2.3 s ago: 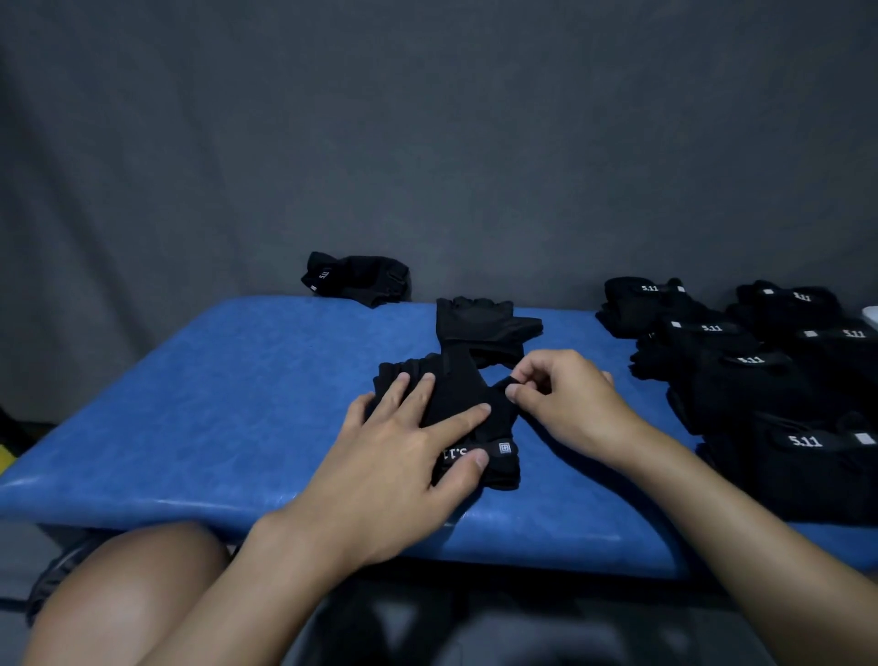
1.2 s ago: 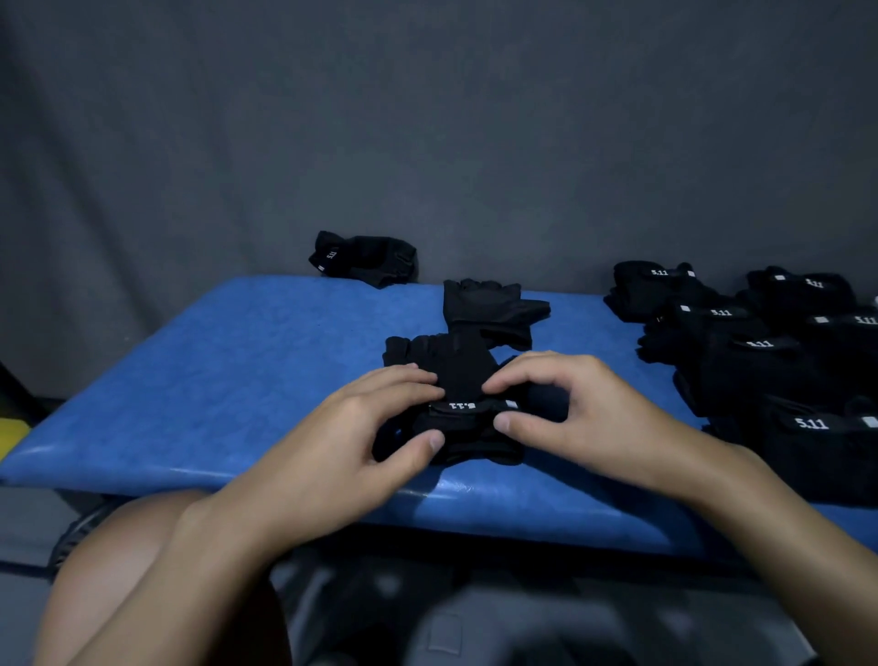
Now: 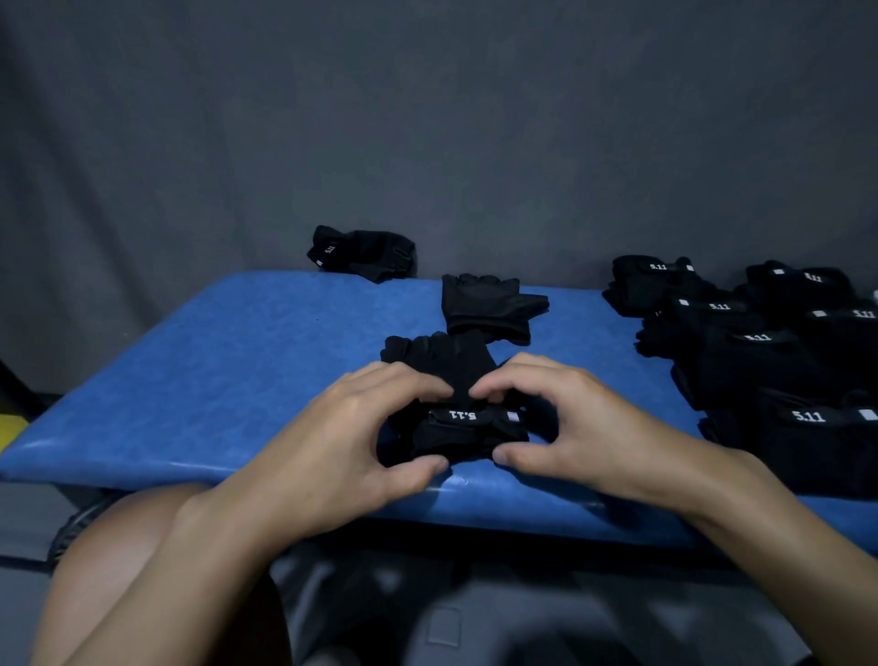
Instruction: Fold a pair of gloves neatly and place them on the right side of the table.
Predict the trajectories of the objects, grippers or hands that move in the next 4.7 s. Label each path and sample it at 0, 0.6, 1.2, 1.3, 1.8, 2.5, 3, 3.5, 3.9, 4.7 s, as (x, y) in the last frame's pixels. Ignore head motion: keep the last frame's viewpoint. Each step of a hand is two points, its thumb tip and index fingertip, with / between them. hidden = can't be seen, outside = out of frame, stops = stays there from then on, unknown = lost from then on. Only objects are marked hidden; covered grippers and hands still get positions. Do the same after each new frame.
pair of black fingerless gloves: (453, 401) (458, 400) (456, 397) (454, 393) (447, 388) (440, 391) (441, 393) (440, 394) (465, 399) (472, 397)
left hand: (448, 464)/(456, 398) (435, 423)/(448, 378) (441, 411)/(437, 366) (432, 390)/(430, 367) (416, 361)/(408, 359) (423, 398)/(417, 367) (421, 397)/(412, 366) (419, 416)/(407, 369) (450, 425)/(436, 368) (460, 421)/(452, 365)
right hand: (491, 454)/(466, 397) (491, 466)/(464, 377) (479, 389)/(467, 347) (476, 381)/(466, 338) (474, 367)/(466, 309) (454, 407)/(445, 356) (451, 408)/(450, 362) (453, 408)/(452, 368) (486, 427)/(475, 347) (476, 432)/(466, 371)

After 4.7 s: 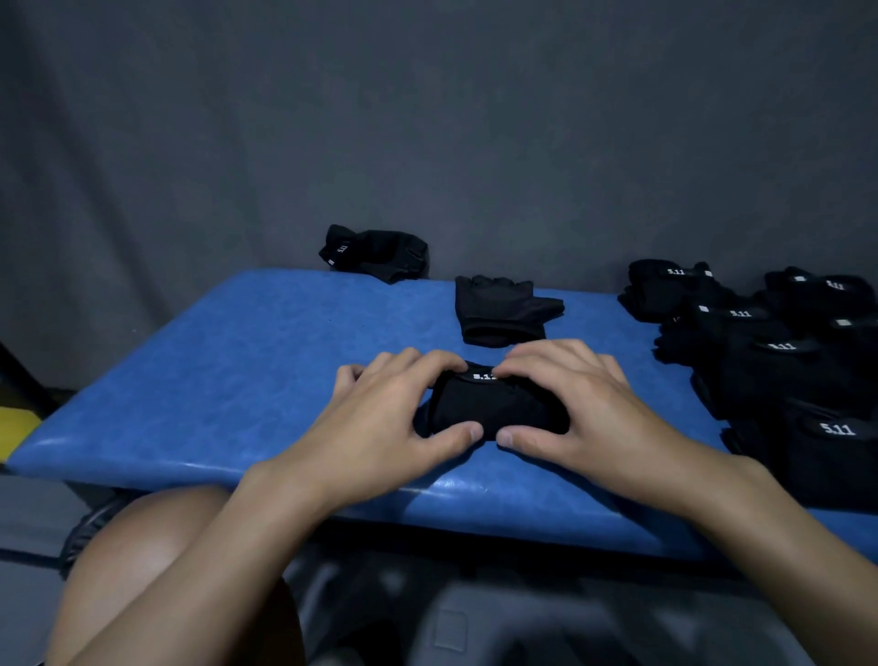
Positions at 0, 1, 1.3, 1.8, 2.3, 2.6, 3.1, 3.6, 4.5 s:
pair of black fingerless gloves: (491, 402) (575, 349) (561, 317) (550, 293) (554, 287) (553, 286) (550, 288) (553, 288) (561, 282)
black fingerless glove with gray palm: (499, 310) (460, 306) (439, 304) stops
left hand: (481, 427)/(470, 369) (460, 337)/(467, 325) (419, 330)/(432, 326) (411, 334)/(442, 331) (413, 333)/(443, 329) (414, 337)/(442, 331) (416, 338)/(442, 333) (417, 338)/(443, 331) (433, 337)/(439, 324)
right hand: (496, 438)/(485, 375) (568, 370)/(572, 302) (554, 334)/(560, 266) (549, 306)/(544, 268) (554, 300)/(548, 255) (550, 293)/(551, 259) (542, 289)/(540, 264) (546, 298)/(555, 249) (470, 334)/(467, 310)

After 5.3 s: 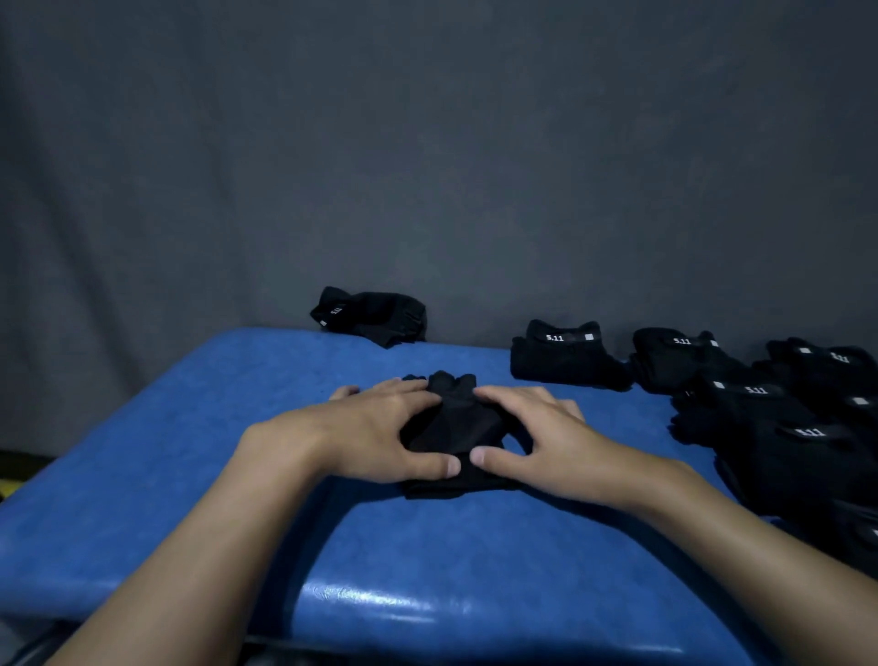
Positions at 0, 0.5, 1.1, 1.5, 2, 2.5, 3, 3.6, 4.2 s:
black fingerless glove with gray palm: (456, 431) (450, 432) (441, 440) (444, 441) (450, 453) stops
black fingerless glove with 5.11 strap: (370, 314) (370, 314) (383, 316) (378, 318) (389, 319) (390, 309) (399, 339) (417, 337) (424, 316)
left hand: (456, 464)/(445, 392) (448, 474)/(432, 392) (376, 341)/(373, 317) (349, 344)/(347, 308) (358, 320)/(376, 281) (379, 308)/(399, 265) (400, 299)/(396, 281) (383, 290)/(367, 218) (390, 286)/(381, 298)
right hand: (467, 452)/(467, 384) (469, 482)/(457, 375) (410, 382)/(407, 350) (397, 403)/(395, 370) (422, 363)/(419, 325) (396, 352)/(413, 305) (418, 310)/(407, 295) (433, 303)/(436, 304) (437, 315)/(454, 258)

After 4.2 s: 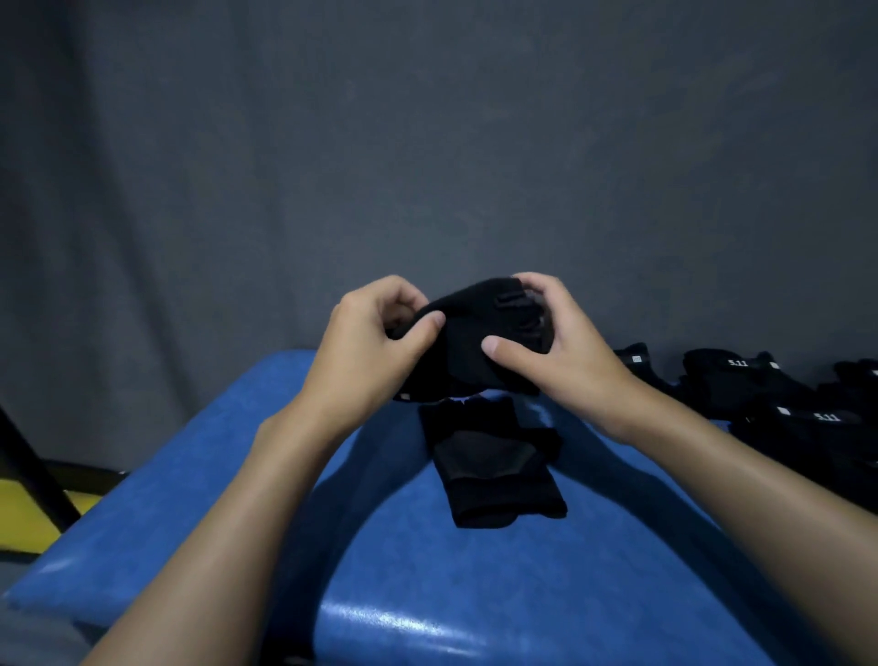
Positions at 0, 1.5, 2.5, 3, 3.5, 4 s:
black fingerless glove with gray palm: (494, 461) (494, 461) (494, 461) (494, 461) (518, 513) (514, 516)
black fingerless glove with 5.11 strap: (469, 339) (509, 435) (504, 450) (500, 454) (487, 455) (486, 458)
left hand: (438, 312)/(430, 323) (487, 439)/(484, 431) (484, 436)/(475, 428) (490, 472)/(467, 421) (492, 474)/(458, 415) (493, 476)/(453, 414)
right hand: (485, 340)/(500, 282) (538, 424)/(556, 380) (533, 435)/(543, 405) (518, 427)/(507, 393) (493, 434)/(497, 402) (504, 460)/(493, 418)

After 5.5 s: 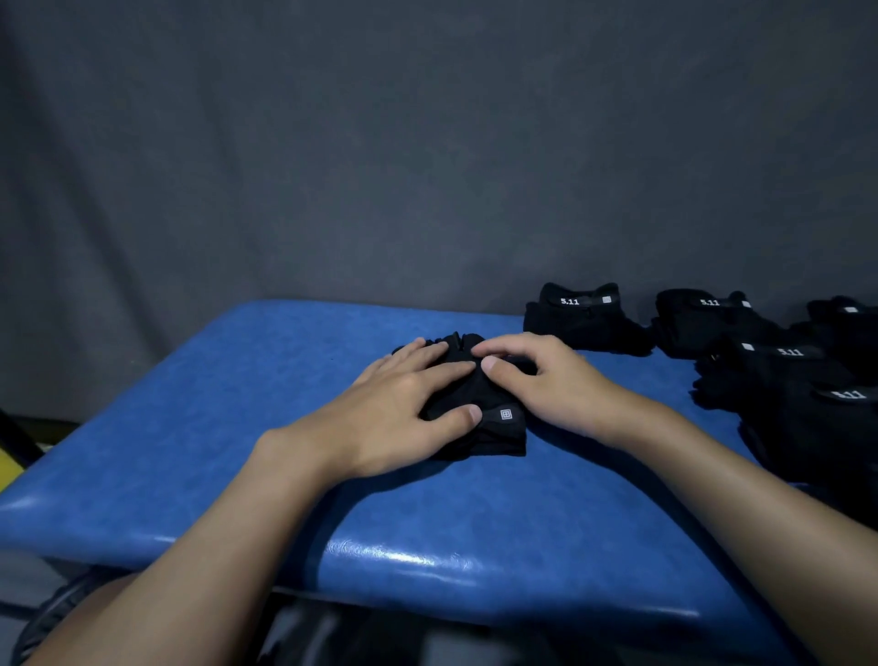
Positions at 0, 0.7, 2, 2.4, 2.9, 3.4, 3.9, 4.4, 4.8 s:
black fingerless glove with gray palm: (486, 445) (483, 448) (476, 429) (467, 412) (478, 408) (469, 402) (471, 397) (479, 401) (511, 413)
black fingerless glove with 5.11 strap: (466, 389) (468, 387) (463, 382) (464, 384) (477, 394) (469, 390) (471, 388) (478, 394) (510, 405)
left hand: (476, 410)/(479, 354) (475, 411)/(468, 354) (445, 418)/(472, 388) (447, 448)/(467, 378) (444, 369)/(438, 390) (442, 350)/(434, 370) (446, 366)/(443, 343) (458, 397)/(461, 369) (483, 418)/(472, 391)
right hand: (480, 353)/(459, 348) (488, 368)/(472, 346) (503, 450)/(477, 387) (509, 409)/(489, 397) (512, 376)/(491, 376) (504, 372)/(503, 325) (489, 399)/(476, 363) (491, 404)/(482, 373) (532, 425)/(522, 392)

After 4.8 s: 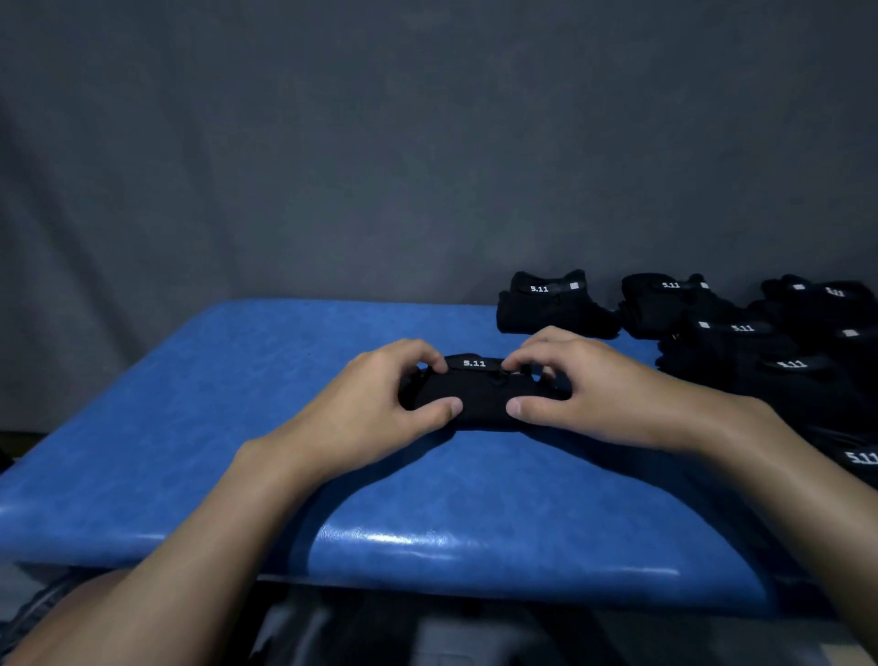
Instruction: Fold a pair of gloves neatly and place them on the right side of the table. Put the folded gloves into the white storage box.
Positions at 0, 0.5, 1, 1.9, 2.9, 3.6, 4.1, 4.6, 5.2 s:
black fingerless glove with gray palm: (480, 394) (550, 370) (556, 362) (556, 359) (563, 352) (519, 338) stops
black fingerless glove with 5.11 strap: (480, 387) (551, 363) (557, 354) (558, 352) (565, 344) (528, 333) stops
left hand: (457, 402)/(446, 378) (544, 377)/(523, 354) (553, 367)/(522, 339) (549, 362)/(544, 323) (555, 351)/(553, 314) outside outside outside outside
right hand: (504, 407)/(494, 377) (577, 371)/(573, 326) (584, 358)/(583, 323) (581, 363)/(581, 317) (593, 369)/(595, 314) outside/(872, 324) outside outside outside

